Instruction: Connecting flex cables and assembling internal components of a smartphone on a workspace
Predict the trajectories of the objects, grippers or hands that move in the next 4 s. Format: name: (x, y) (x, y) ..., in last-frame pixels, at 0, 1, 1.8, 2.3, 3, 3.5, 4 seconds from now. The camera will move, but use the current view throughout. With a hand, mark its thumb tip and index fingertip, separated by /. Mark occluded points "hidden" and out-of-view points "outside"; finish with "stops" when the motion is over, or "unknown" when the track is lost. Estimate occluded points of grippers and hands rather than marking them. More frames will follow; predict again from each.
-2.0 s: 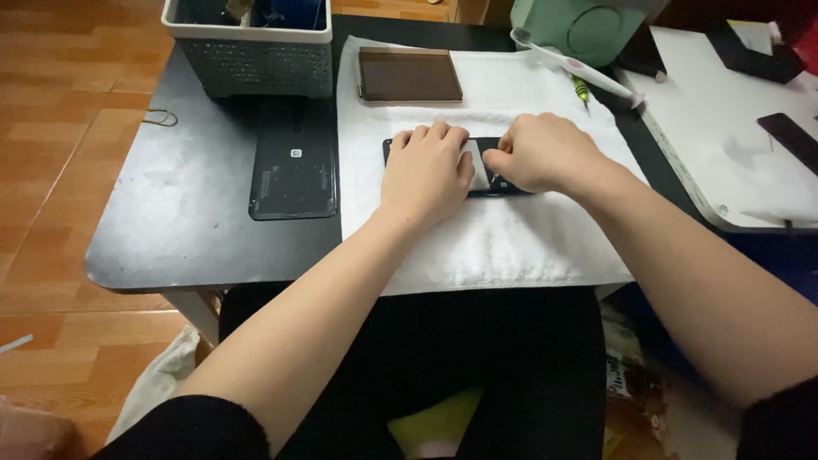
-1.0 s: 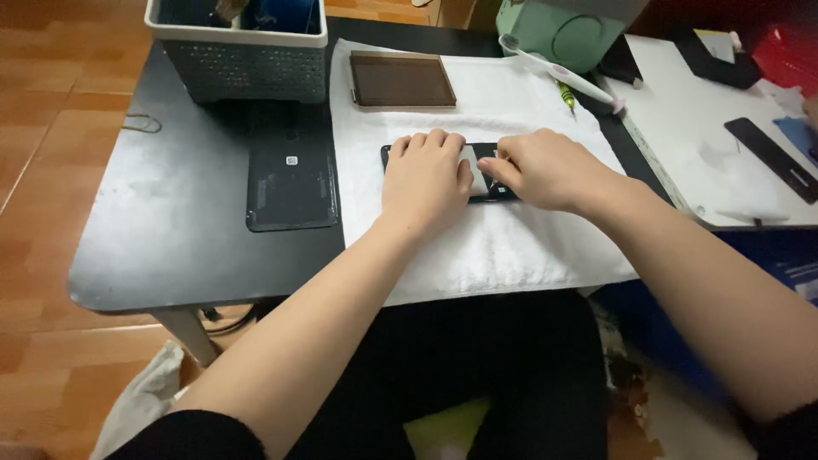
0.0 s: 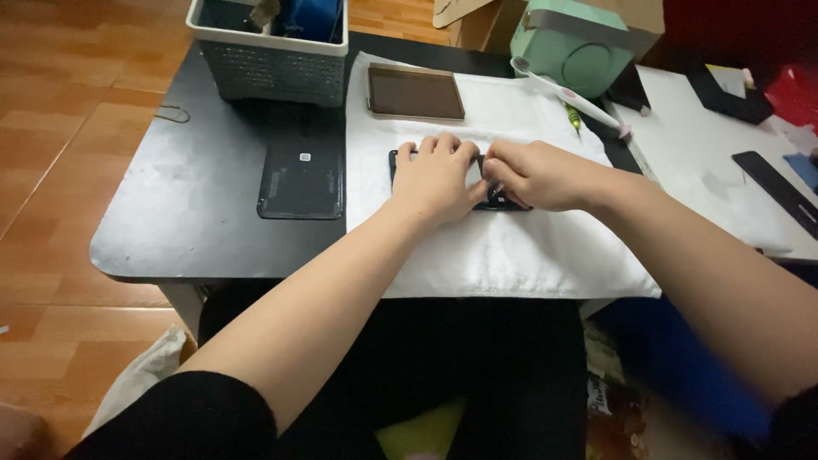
left hand: (483, 184)/(472, 158) (484, 183)/(470, 165) (472, 192)/(488, 194) stops
right hand: (493, 164)/(492, 181) (499, 189)/(493, 169) (500, 192)/(497, 164) (490, 182)/(496, 183) (496, 180)/(511, 192) (500, 181)/(496, 180) (501, 178)/(497, 172)

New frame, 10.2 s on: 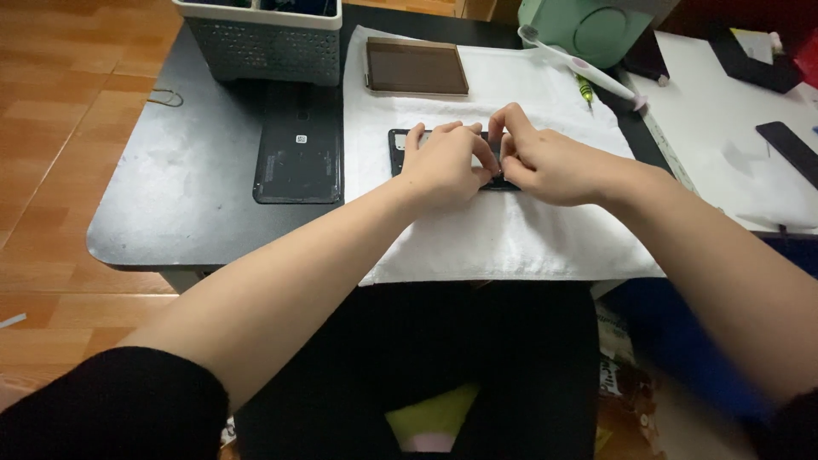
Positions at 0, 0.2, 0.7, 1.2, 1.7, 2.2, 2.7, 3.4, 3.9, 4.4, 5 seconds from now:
small silver screwdriver: hidden hidden hidden (512, 162) (522, 140) (523, 138) (522, 139) (521, 140) (530, 149) stops
left hand: (484, 178)/(493, 172) (484, 179)/(493, 174) (485, 177)/(494, 172) (501, 180)/(499, 176) (487, 172)/(489, 169) (488, 171)/(487, 158) (491, 182)/(487, 161) (495, 177)/(484, 155) (446, 132)/(443, 124) (385, 71)/(365, 61) (378, 91)/(371, 79)
right hand: (509, 162)/(501, 147) (497, 147)/(497, 144) (504, 151)/(500, 145) (517, 157)/(513, 139) (522, 157)/(517, 136) (525, 158)/(516, 138) (523, 157)/(514, 139) (520, 158)/(508, 141) (531, 145)/(527, 131) (530, 143)/(526, 138) (522, 140)/(531, 135)

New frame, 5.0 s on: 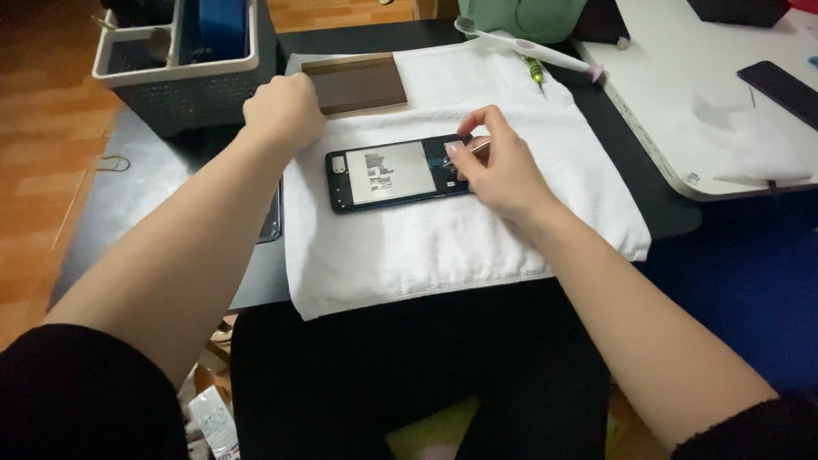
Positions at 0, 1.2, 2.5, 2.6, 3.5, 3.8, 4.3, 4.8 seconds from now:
opened black smartphone with exposed battery: (403, 172) (403, 172) (403, 172) (403, 172) (406, 167) (404, 123) (400, 128) (358, 138)
small silver screwdriver: (468, 152) (470, 153) (461, 150) (461, 150) (527, 143) (525, 146) (525, 146) (474, 137)
left hand: (315, 118)/(309, 107) (439, 167)/(437, 137) (442, 169)/(441, 143) (440, 168)/(439, 141) (438, 176)/(436, 131) (412, 114)/(441, 95) (391, 120)/(419, 116) (393, 128)/(401, 90)
right hand: (452, 147)/(461, 139) (465, 150)/(475, 158) (453, 147)/(482, 159) (452, 153)/(473, 159) (524, 144)/(517, 139) (523, 147)/(516, 148) (522, 147)/(515, 151) (477, 146)/(461, 151)

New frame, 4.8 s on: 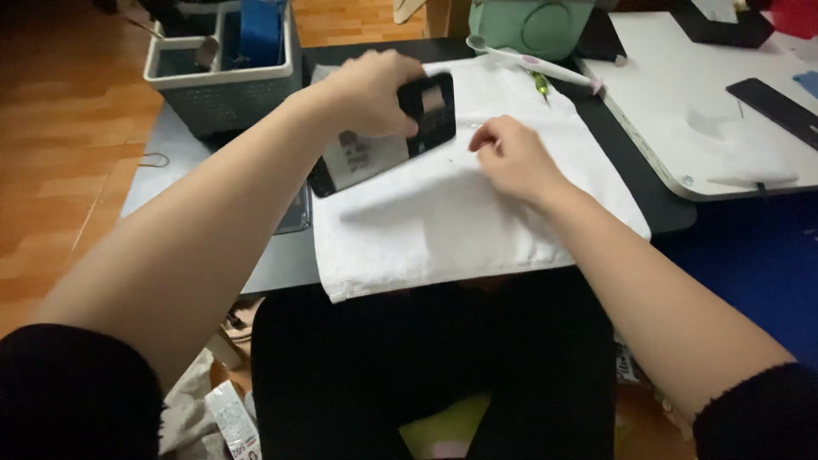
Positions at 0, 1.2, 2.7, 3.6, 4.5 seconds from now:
opened black smartphone with exposed battery: (381, 137) (383, 181) (434, 175) stops
small silver screwdriver: (486, 138) hidden hidden (377, 130) (358, 137)
left hand: (414, 128)/(421, 94) (416, 176)/(423, 146) (368, 156)/(384, 142) (344, 168)/(351, 136) (351, 161)/(355, 132)
right hand: (489, 147)/(474, 152) (453, 160)/(454, 156) (347, 91)/(350, 96) (364, 108)/(370, 139) (348, 122)/(351, 139)

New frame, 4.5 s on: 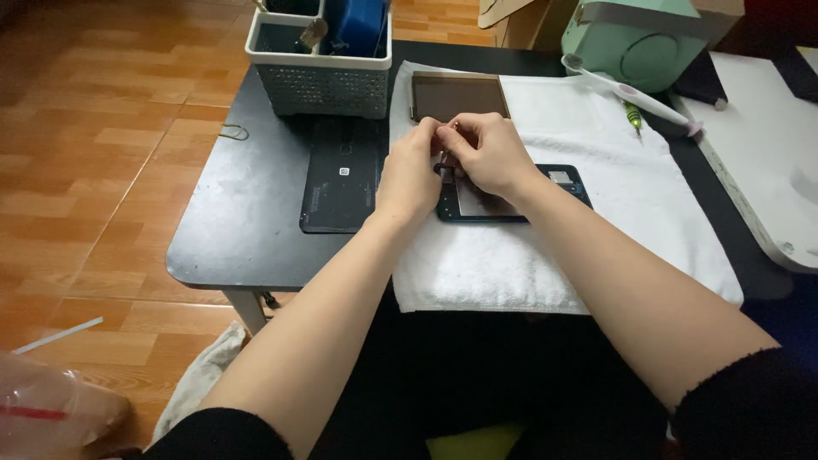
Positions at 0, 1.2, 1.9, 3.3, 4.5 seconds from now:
right hand: (441, 128)/(439, 145) (445, 137)/(445, 149) (449, 130)/(462, 158) (449, 143)/(456, 162) (448, 143)/(439, 139)

